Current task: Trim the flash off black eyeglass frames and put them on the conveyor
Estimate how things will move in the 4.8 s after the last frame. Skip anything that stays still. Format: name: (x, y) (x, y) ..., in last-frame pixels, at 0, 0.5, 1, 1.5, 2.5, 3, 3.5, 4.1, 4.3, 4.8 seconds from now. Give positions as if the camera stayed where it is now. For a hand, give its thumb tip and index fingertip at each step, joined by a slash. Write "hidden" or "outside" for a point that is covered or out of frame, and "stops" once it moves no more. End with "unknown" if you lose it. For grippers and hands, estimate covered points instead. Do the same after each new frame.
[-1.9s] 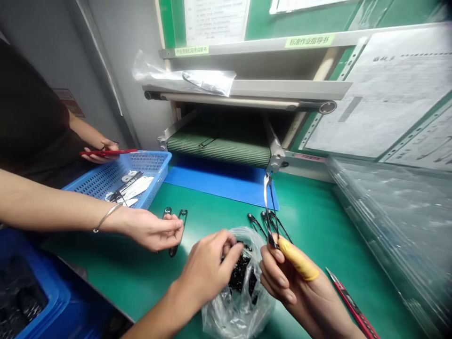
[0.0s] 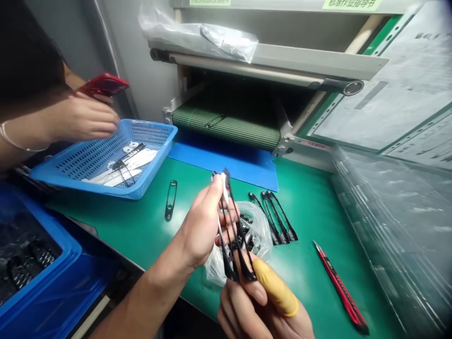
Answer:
black plastic frame piece: (238, 226) (240, 227) (234, 226) (239, 230) (234, 205) (244, 210) (267, 220) (248, 221) (247, 223) (251, 230)
black plastic frame piece: (224, 228) (222, 225) (219, 225) (224, 227) (198, 221) (178, 224) (191, 219) (212, 227) (211, 231) (224, 232)
left hand: (217, 174)/(230, 199) (228, 170)/(233, 202) (219, 170)/(230, 189) (219, 180)/(227, 196) (103, 130)/(102, 149) unknown
right hand: (262, 262)/(262, 305) (262, 260)/(264, 306) (263, 260)/(261, 307) (267, 260)/(270, 307) (224, 219)/(211, 230) unknown

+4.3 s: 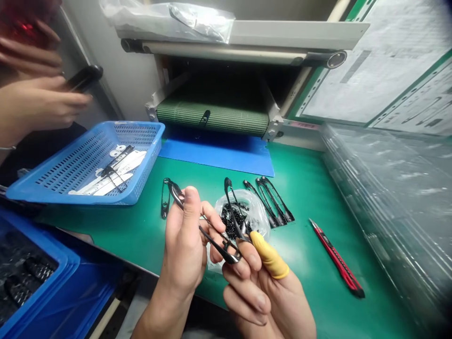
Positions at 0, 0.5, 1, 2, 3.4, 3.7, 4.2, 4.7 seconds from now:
black plastic frame piece: (238, 210) (242, 217) (240, 220) (244, 226) hidden (284, 184) (290, 185) (290, 186)
black plastic frame piece: (205, 223) (219, 223) (224, 221) (217, 222) (178, 198) (186, 201) stops
black plastic frame piece: (165, 199) (165, 199) (165, 199) (165, 199) hidden (161, 202) (165, 220) (159, 223)
left hand: (194, 182)/(211, 221) (215, 172)/(223, 187) (224, 175)/(229, 186) (242, 197)/(231, 195) (172, 188)/(175, 188) (148, 210)/(169, 204) (159, 225)/(162, 222) (153, 228)/(150, 239)
right hand: (258, 236)/(261, 266) (260, 248)/(261, 293) (253, 251)/(257, 292) (261, 264)/(274, 319) unknown

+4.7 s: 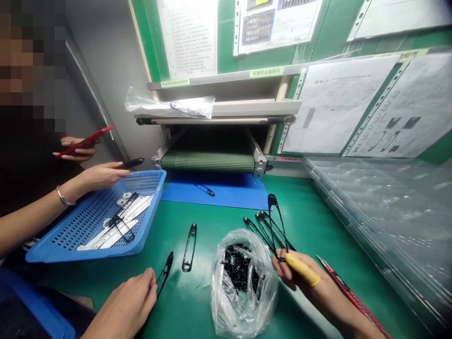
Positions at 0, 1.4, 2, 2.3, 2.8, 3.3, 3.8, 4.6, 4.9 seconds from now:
black plastic frame piece: (278, 227) (233, 270) (224, 265) (222, 263) (220, 264) (219, 266) (212, 209) (133, 193) (130, 194)
black plastic frame piece: (163, 276) (219, 264) (214, 260) (212, 258) (210, 258) (208, 260) (187, 267) (131, 324) (151, 311)
left hand: (158, 282)/(155, 297) (223, 245)/(223, 264) (218, 242)/(217, 264) (216, 240)/(215, 261) (213, 241)/(213, 259) (210, 243)/(211, 261) (178, 253)/(181, 271) (120, 298)/(129, 328) (133, 304)/(145, 330)
right hand: (283, 252)/(289, 280) (262, 307)/outside (242, 300)/outside (241, 299)/outside (240, 301)/outside (238, 299)/outside (225, 229)/(248, 262) (135, 188)/(136, 201) (134, 191)/(134, 205)

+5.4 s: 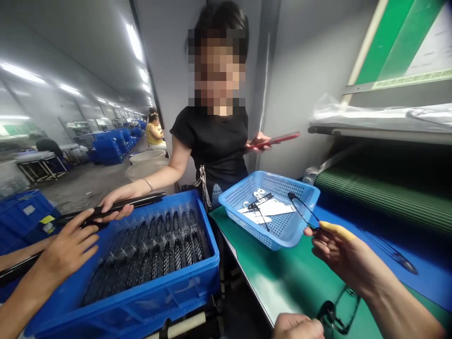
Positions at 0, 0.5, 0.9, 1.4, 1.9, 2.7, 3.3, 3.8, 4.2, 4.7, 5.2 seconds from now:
black plastic frame piece: (331, 337) outside outside (354, 336) hidden hidden hidden hidden hidden hidden hidden
black plastic frame piece: (388, 250) (388, 250) (388, 250) (388, 250) (388, 250) (388, 250) (388, 250) (388, 250) (388, 250) (391, 256) outside
right hand: (317, 223)/(323, 229) (320, 224)/(312, 219) (322, 215)/(313, 220) (330, 212)/(327, 216) unknown

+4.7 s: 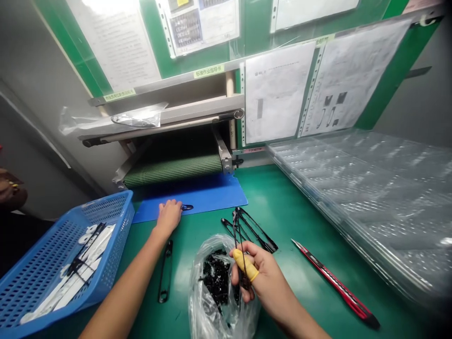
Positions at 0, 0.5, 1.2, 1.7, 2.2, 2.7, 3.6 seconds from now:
black plastic frame piece: (240, 249) (232, 260) (200, 283) (208, 285) (211, 280) (213, 281) (215, 280)
black plastic frame piece: (182, 207) (196, 247) (201, 274) (208, 282) (210, 280) (214, 280) (215, 279)
left hand: (185, 212)/(182, 207) (186, 224)/(187, 239) (187, 249)/(181, 269) (196, 253)/(188, 273) (199, 252)/(193, 272) (198, 253)/(196, 272) (200, 252)/(198, 272)
right hand: (230, 247)/(233, 259) (224, 261)/(231, 283) (185, 292)/(202, 312) (192, 295)/(211, 314) (199, 295)/(222, 312) (201, 288)/(224, 308) (202, 297)/(225, 312)

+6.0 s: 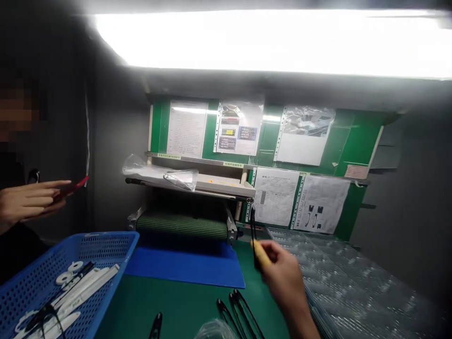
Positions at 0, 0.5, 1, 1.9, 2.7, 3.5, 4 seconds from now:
black plastic frame piece: (254, 237) (243, 184) hidden hidden hidden hidden hidden
black plastic frame piece: hidden hidden (181, 333) outside outside outside outside
right hand: (249, 242)/(250, 252) (241, 177)/(246, 178) (211, 266)/(211, 258) outside outside outside outside

